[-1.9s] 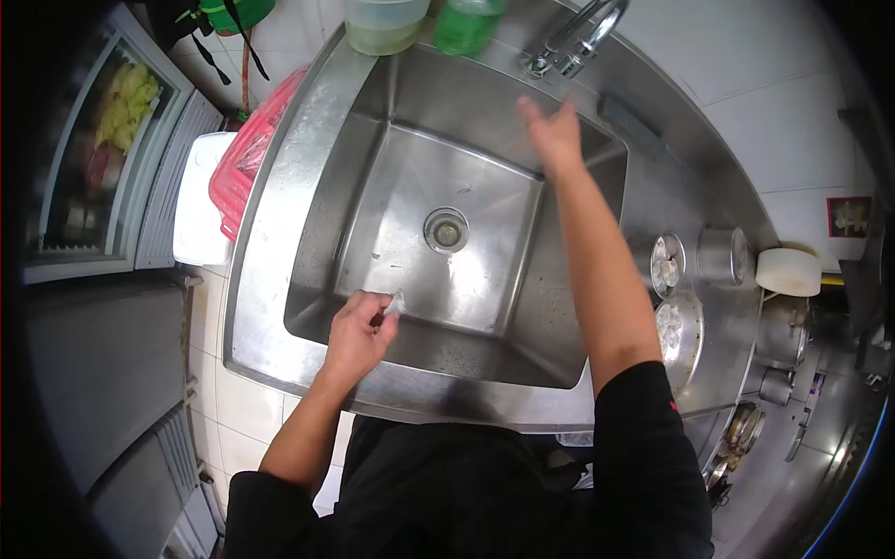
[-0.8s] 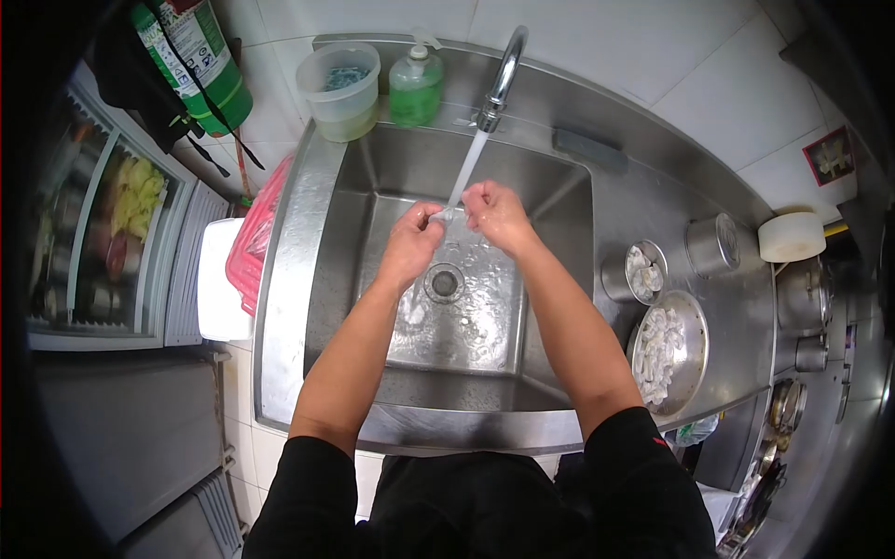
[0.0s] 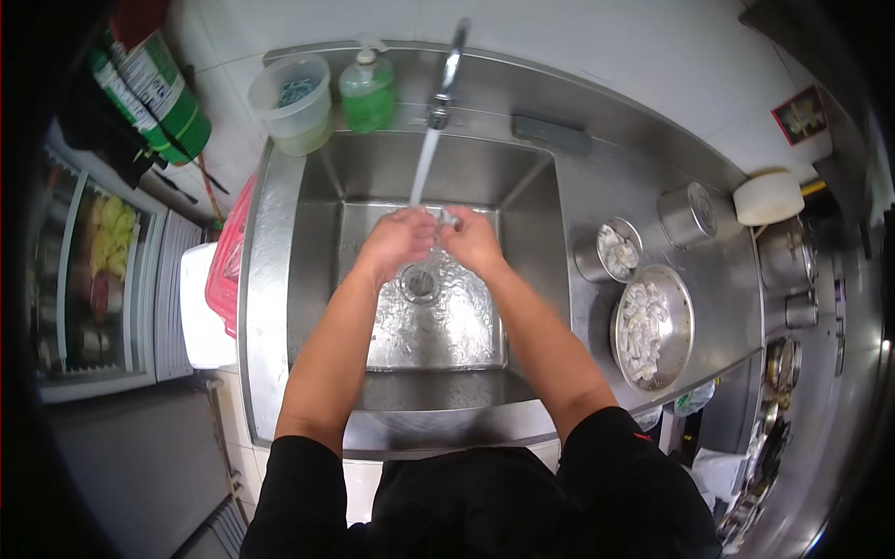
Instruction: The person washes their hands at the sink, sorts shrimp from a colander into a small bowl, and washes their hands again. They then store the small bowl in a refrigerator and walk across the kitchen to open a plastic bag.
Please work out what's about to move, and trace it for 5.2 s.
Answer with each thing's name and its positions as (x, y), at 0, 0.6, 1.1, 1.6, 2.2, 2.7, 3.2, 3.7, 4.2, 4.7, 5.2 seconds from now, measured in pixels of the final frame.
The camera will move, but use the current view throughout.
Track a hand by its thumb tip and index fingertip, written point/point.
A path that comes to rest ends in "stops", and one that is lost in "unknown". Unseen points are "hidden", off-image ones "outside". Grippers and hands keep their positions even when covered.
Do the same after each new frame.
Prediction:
peeled raw shrimp: (446, 219) (585, 330) (694, 336) (659, 315) hidden hidden hidden hidden hidden hidden hidden
chrome faucet handle: (436, 109) (449, 117) (457, 113) stops
left hand: (419, 211)/(427, 214) (444, 107)/(439, 102) (487, 292)/(473, 275) (582, 303)/(562, 274) (589, 304)/(567, 276) (590, 304)/(568, 277) unknown
right hand: (443, 231)/(444, 216) (579, 338)/(582, 318) (688, 340)/(693, 329) (658, 326)/(658, 312) (687, 321)/(677, 307) (689, 317)/(687, 301) (655, 310)/(657, 294) (678, 316)/(671, 314) (651, 360)/(657, 322) (659, 321)/(663, 299) (680, 325)/(678, 304)

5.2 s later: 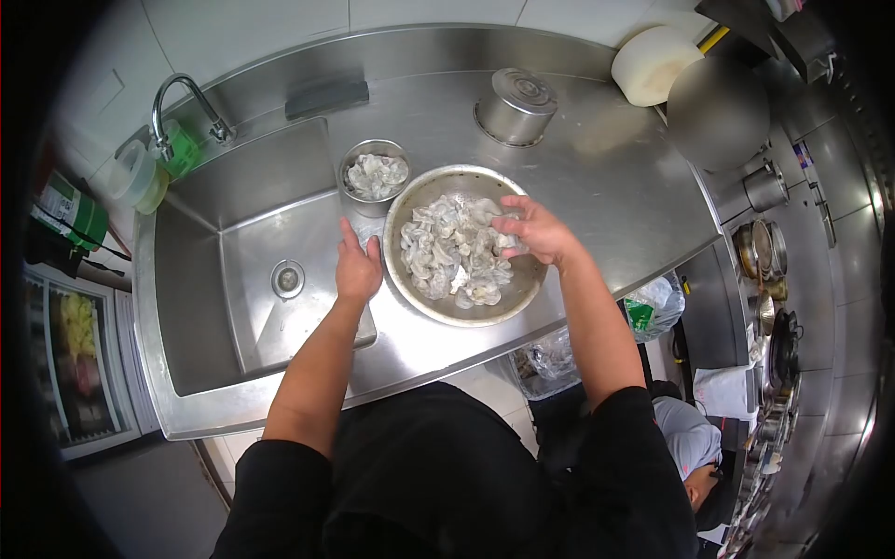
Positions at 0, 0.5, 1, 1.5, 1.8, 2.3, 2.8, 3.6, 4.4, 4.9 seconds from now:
peeled raw shrimp: hidden (457, 251) (469, 232) (377, 176) (377, 176) (377, 176) (377, 176) hidden hidden hidden
right hand: (497, 225)/(500, 203) (460, 268)/(451, 254) (477, 216)/(470, 209) (456, 247)/(444, 222) (463, 263)/(454, 245) (505, 220)/(499, 212) (480, 240)/(478, 231) (457, 222)/(451, 206) (497, 205)/(487, 197) (480, 211)/(476, 193)

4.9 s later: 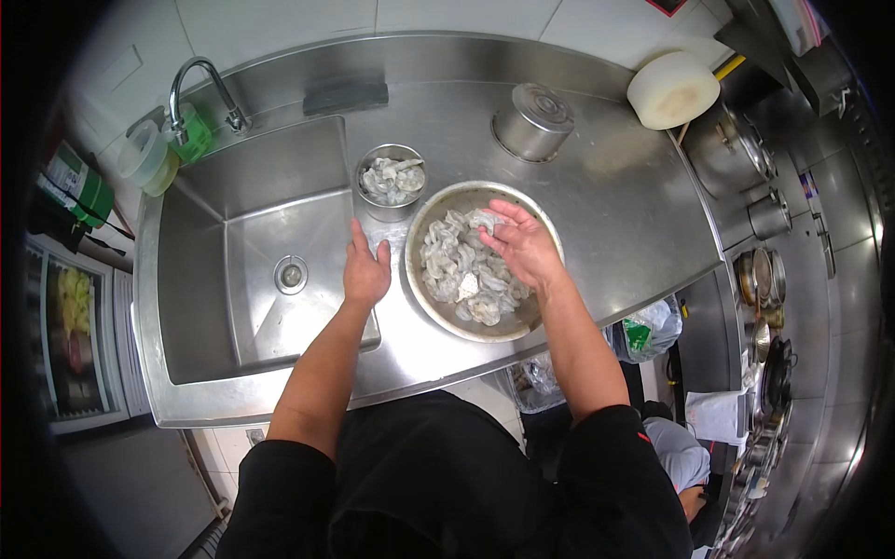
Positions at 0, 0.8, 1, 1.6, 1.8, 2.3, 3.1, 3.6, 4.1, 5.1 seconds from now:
right hand: (495, 225)/(492, 206) (489, 242)/(489, 221) (458, 288)/(450, 256) (486, 245)/(487, 239) (503, 255)/(510, 236) (519, 262)/(522, 246) (502, 241)/(500, 225) (478, 298)/(478, 267) (501, 273)/(493, 251) (490, 266)/(496, 255)

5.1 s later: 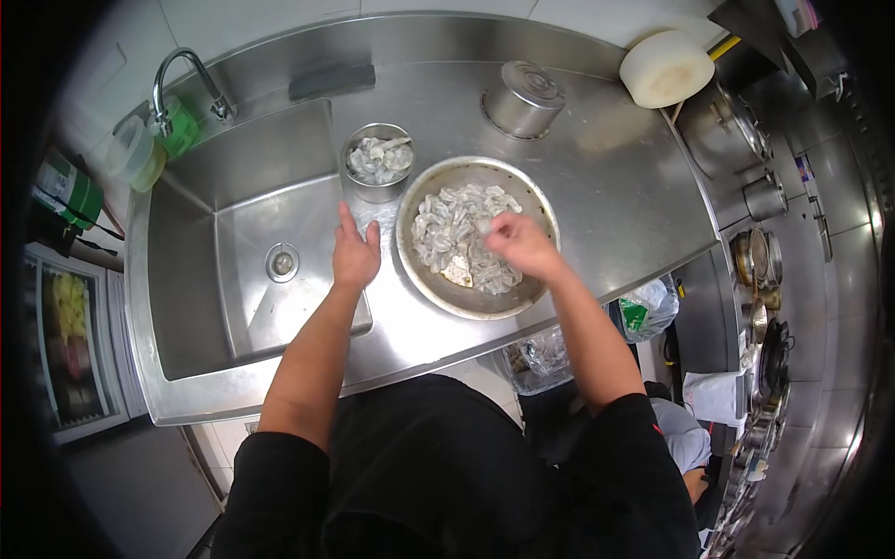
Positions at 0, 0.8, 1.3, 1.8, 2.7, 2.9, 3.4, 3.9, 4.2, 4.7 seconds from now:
peeled raw shrimp: hidden hidden (464, 262) (499, 230) (386, 151) (374, 164) hidden hidden hidden hidden
right hand: (483, 244)/(489, 233) (483, 291)/(473, 273) (474, 282)/(464, 266) (506, 215)/(498, 214) (388, 154)/(387, 135) (379, 176)/(376, 168) (478, 280)/(477, 269) (501, 235)/(500, 242) (480, 252)/(479, 218) (476, 203)/(479, 187)

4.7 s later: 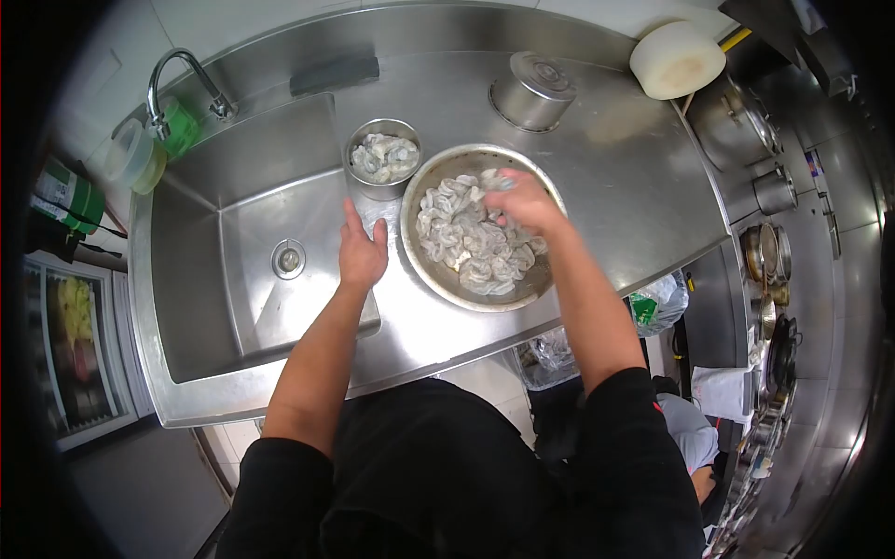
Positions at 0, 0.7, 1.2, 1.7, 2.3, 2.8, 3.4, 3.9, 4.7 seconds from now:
right hand: (485, 200)/(488, 182) (469, 227)/(474, 217) (471, 217)/(476, 202) (502, 221)/(504, 212) (506, 207)/(495, 196) (531, 217)/(521, 201) (506, 257)/(500, 213) (486, 212)/(492, 185) (514, 213)/(510, 209)

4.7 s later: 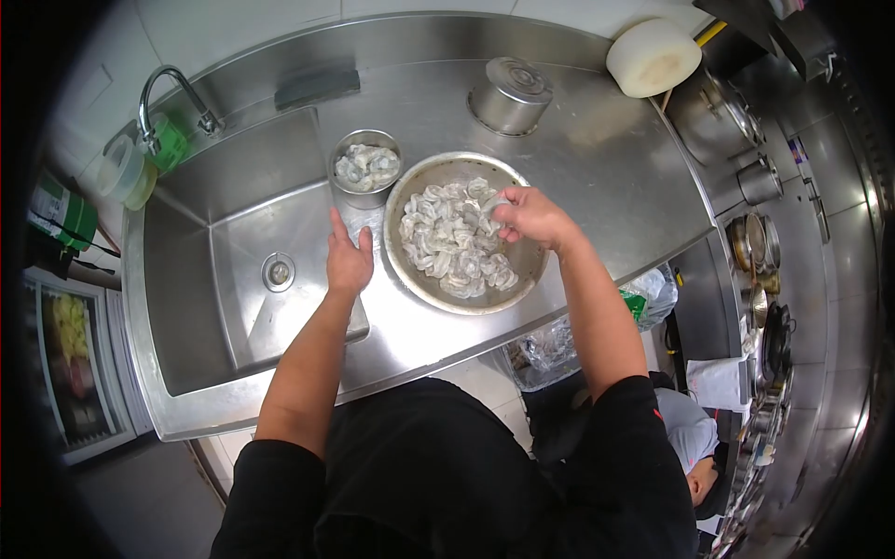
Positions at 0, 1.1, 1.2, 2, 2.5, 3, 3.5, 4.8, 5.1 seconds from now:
peeled raw shrimp: (495, 208) (479, 224) (474, 218) (349, 167) hidden hidden hidden hidden hidden
right hand: (494, 214)/(490, 211) (477, 212)/(470, 214) (472, 204)/(465, 207) (357, 181)/(351, 161) (420, 241)/(420, 212) (476, 234)/(478, 222) (432, 237)/(428, 217) (452, 246)/(448, 234) (483, 239)/(481, 224)

